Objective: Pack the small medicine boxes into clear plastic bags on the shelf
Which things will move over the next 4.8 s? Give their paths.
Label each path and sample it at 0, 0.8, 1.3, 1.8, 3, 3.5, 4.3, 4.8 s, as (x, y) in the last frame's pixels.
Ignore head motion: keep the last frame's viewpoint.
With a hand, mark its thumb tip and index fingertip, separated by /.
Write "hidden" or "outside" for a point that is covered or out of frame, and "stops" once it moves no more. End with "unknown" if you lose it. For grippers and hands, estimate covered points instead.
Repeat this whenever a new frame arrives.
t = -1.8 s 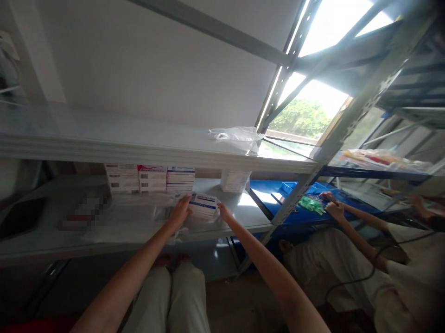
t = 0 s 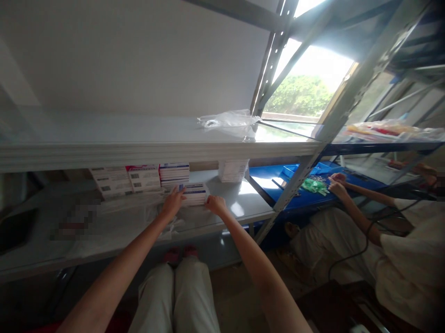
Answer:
clear plastic bag: (195, 205) (196, 195) (190, 188) (190, 188) (197, 190) (195, 192) stops
left hand: (182, 196)/(186, 189) (174, 199)/(176, 195) (172, 182)/(174, 184) (167, 183)/(167, 183) (175, 165)/(178, 165) (195, 172)/(199, 173) (192, 179)/(192, 181) (197, 191)/(197, 186)
right hand: (206, 202)/(207, 203) (218, 185)/(214, 182) (204, 175)/(204, 163) (209, 175)/(206, 167) (217, 174)/(215, 167) (192, 182)/(191, 175) (201, 176)/(195, 180) (200, 182)/(201, 186)

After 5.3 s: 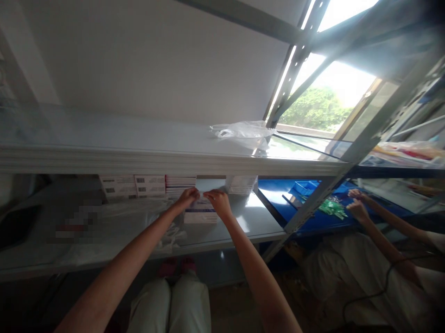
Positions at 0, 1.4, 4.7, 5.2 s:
left hand: (197, 196)/(197, 198) (187, 205)/(189, 198) unknown
right hand: (206, 196)/(202, 197) (218, 206)/(218, 200) unknown

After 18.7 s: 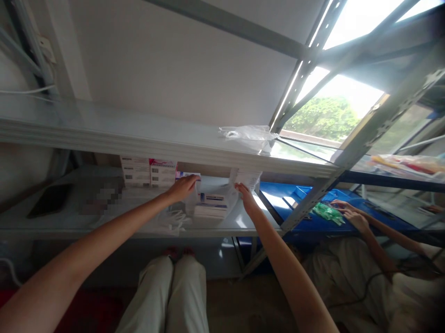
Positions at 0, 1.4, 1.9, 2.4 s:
left hand: (193, 184)/(201, 182) (188, 205)/(194, 195) unknown
right hand: (237, 185)/(235, 186) (227, 204)/(223, 206) (228, 208)/(223, 208) (231, 202)/(228, 201)

